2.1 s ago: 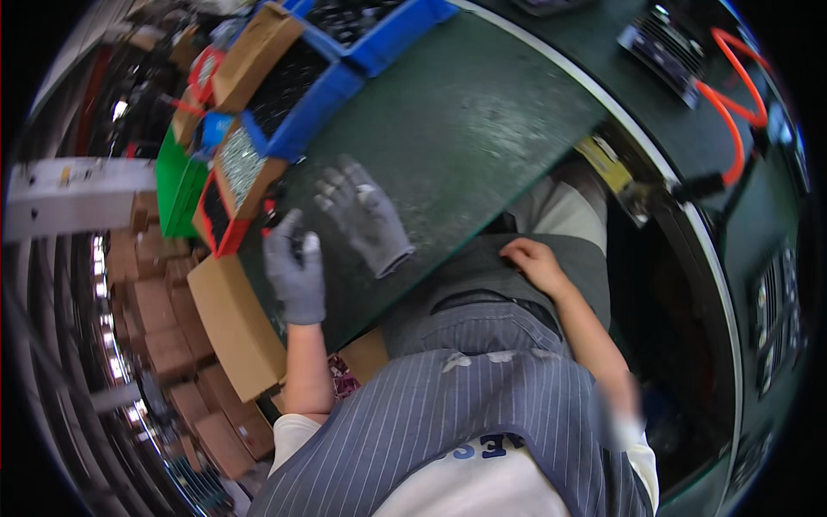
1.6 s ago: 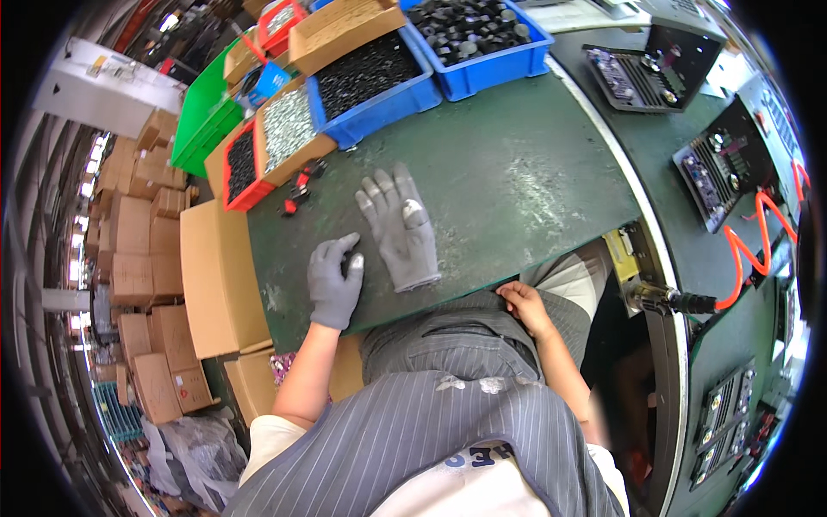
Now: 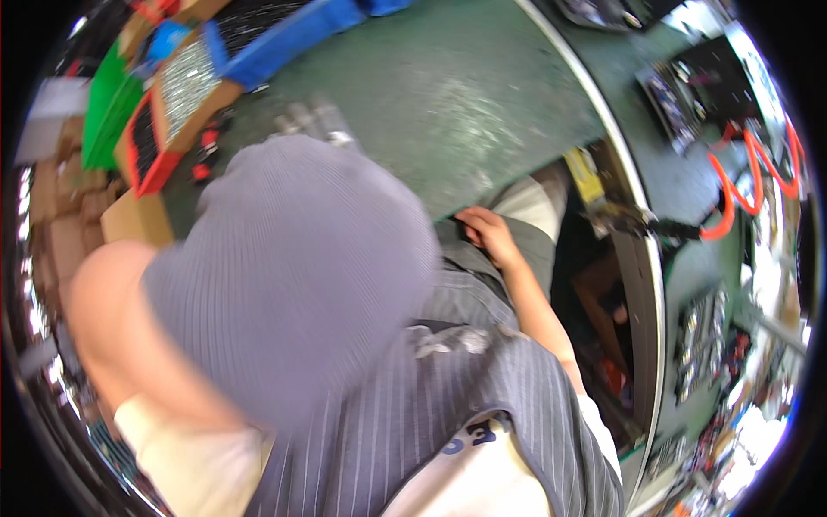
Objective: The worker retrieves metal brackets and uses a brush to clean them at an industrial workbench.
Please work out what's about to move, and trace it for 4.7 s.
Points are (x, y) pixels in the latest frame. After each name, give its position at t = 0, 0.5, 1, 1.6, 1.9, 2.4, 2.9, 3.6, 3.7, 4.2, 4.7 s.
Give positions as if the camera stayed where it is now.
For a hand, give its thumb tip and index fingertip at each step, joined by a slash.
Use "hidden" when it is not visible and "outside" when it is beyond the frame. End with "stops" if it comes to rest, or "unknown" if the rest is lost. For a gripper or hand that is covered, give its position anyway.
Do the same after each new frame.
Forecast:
left hand: (345, 267)/(342, 235) (276, 268)/(256, 245) (286, 259)/(269, 238) (288, 258)/(275, 239) (287, 252)/(276, 235) (273, 259)/(265, 247) (274, 260)/(265, 248) (274, 257)/(267, 244) (273, 256)/(265, 244) (278, 255)/(269, 242) (279, 252)/(270, 240)
right hand: (468, 215)/(460, 217) (472, 225)/(470, 230) (434, 246)/(430, 240) (260, 244)/(197, 233) (139, 489)/(171, 471) outside outside outside outside (412, 373)/(421, 253) (339, 161)/(333, 78)

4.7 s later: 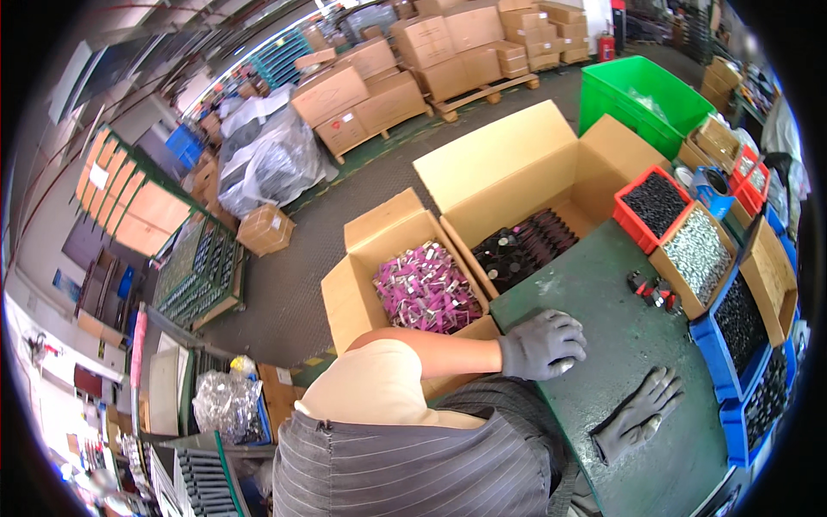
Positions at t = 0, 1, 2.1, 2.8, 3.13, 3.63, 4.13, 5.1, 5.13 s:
gray work glove: (640, 415) (640, 415) (652, 437) (655, 472) (658, 478) (664, 462) (653, 472) (677, 504) (676, 507)
left hand: (571, 363)/(581, 355) (576, 361)/(584, 354) (635, 485)/(638, 475) (659, 464)/(661, 462) (668, 498)/(669, 490) (690, 452)/(682, 464) (642, 509)/(641, 501) outside outside
right hand: (680, 490)/(709, 466) (661, 508)/(715, 451) (640, 486)/(656, 477) (663, 496)/(688, 489) (666, 506)/(693, 498) (660, 507)/(656, 502) (667, 492)/(679, 463) unknown

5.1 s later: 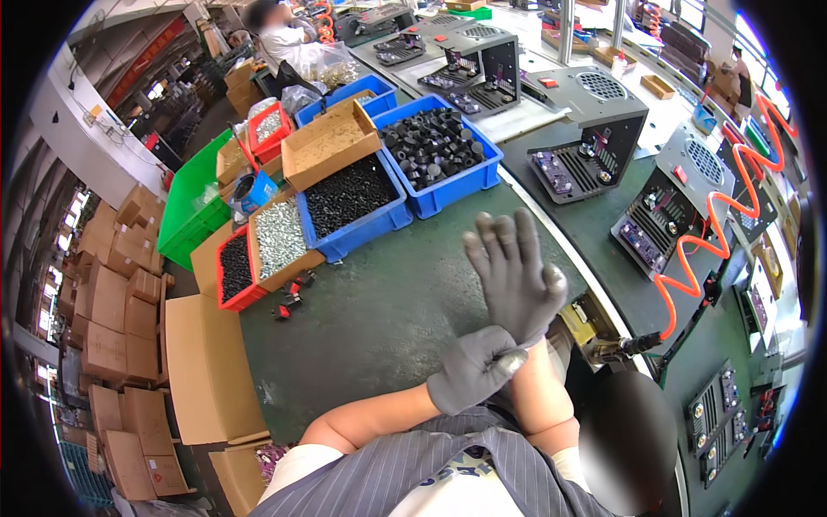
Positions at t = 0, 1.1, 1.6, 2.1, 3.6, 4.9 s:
left hand: (525, 354)/(512, 352) (467, 361)/(460, 332) (560, 346)/(567, 331) (574, 293)/(588, 259) (208, 409)/(197, 402) (345, 483)/(316, 483)
right hand: (563, 265)/(529, 210) (532, 346)/(456, 329) (588, 399)/(589, 383) (521, 426)/(529, 424) (533, 360)/(526, 343) (441, 315)/(439, 309)

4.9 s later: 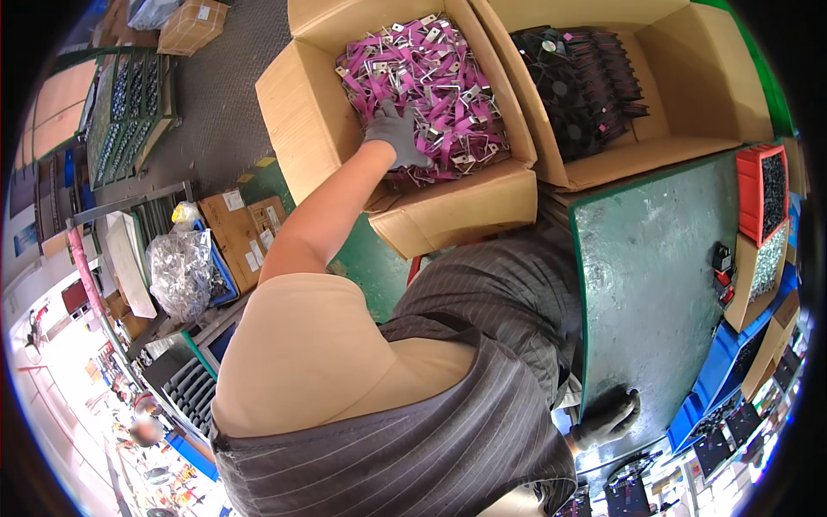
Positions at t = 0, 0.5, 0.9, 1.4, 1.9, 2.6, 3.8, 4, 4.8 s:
large bunch of purple metal brackets: hidden hidden hidden hidden (372, 95) (453, 26) (676, 365) stops
left hand: (422, 158)/(408, 105) (416, 153)/(418, 104) (405, 153)/(404, 111) (408, 154)/(406, 111) (387, 113)/(388, 100) (465, 83)/(474, 34) (699, 346)/(702, 356) (671, 358)/(678, 364) (678, 435)/(687, 416)
right hand: (634, 404)/(638, 393) (625, 406)/(626, 394) (618, 402)/(620, 395) (619, 402)/(621, 392) (621, 403)/(624, 392) (619, 403)/(623, 392) (635, 420)/(644, 416) (643, 397)/(659, 392) (669, 448)/(665, 434)

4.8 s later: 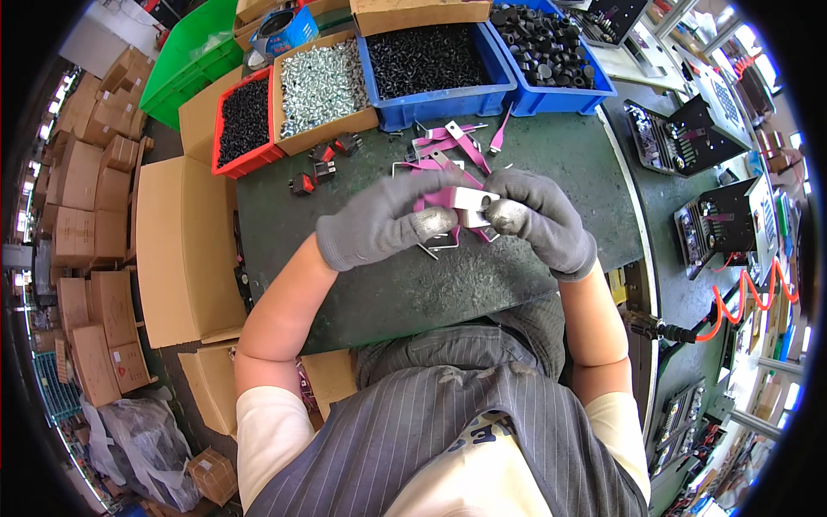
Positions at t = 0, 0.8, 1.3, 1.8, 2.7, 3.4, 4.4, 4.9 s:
small bunch of purple metal brackets: (463, 203) (364, 213) (325, 199) (318, 213) (325, 213) (318, 207) (327, 225) (344, 264)
red-handled brush: hidden hidden hidden outside outside outside (469, 184) (486, 221)
left hand: (453, 224)/(466, 180) (375, 225)/(377, 212) (317, 211)/(322, 203) (312, 224)/(321, 216) (319, 226)/(327, 216) (312, 218)/(320, 211) (314, 235)/(326, 231) (344, 260)/(342, 263)
right hand: (501, 208)/(491, 215) (511, 167)/(495, 161) (379, 133)/(367, 134) (313, 8)/outside outside outside (518, 164)/(481, 165) (511, 198)/(496, 215)

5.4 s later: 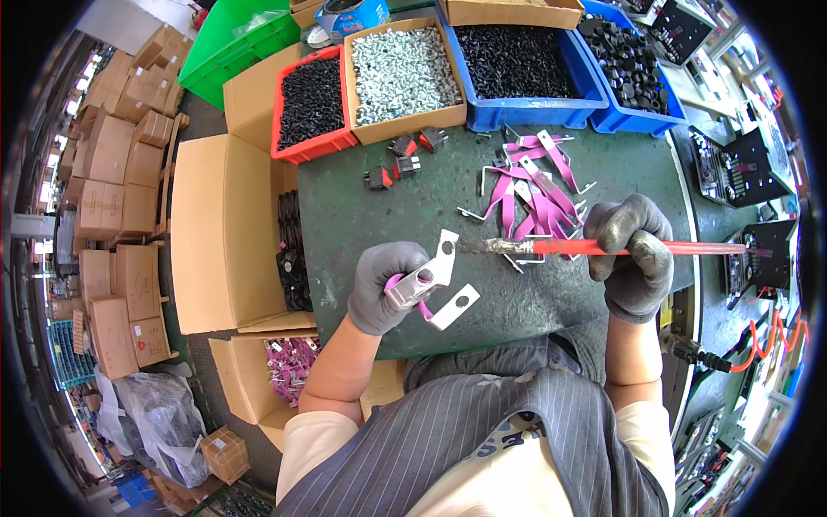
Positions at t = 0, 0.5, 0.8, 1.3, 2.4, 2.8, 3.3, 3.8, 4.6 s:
small bunch of purple metal brackets: (428, 282) (421, 261) (427, 261) (432, 262) (404, 207) (480, 212) (467, 187) (496, 246) (499, 187)
red-handled brush: (601, 247) (602, 285) (607, 300) (623, 303) (653, 252) (642, 250) (634, 257) (625, 294) (651, 280)
left hand: (431, 283)/(427, 279) (414, 271)/(424, 262) (417, 272)/(429, 258) (423, 274)/(434, 261) (411, 229)/(427, 214) (474, 211)/(492, 189) (494, 222)/(492, 192) (504, 257)/(500, 236) (528, 229)/(519, 199)
right hand: (645, 238)/(617, 248) (657, 282)/(626, 282) (656, 317)/(621, 309) (658, 314)/(631, 305) (689, 259)/(664, 252) (668, 250)/(654, 245) (666, 258)/(650, 251) (650, 303)/(629, 293) (674, 281)/(658, 274)

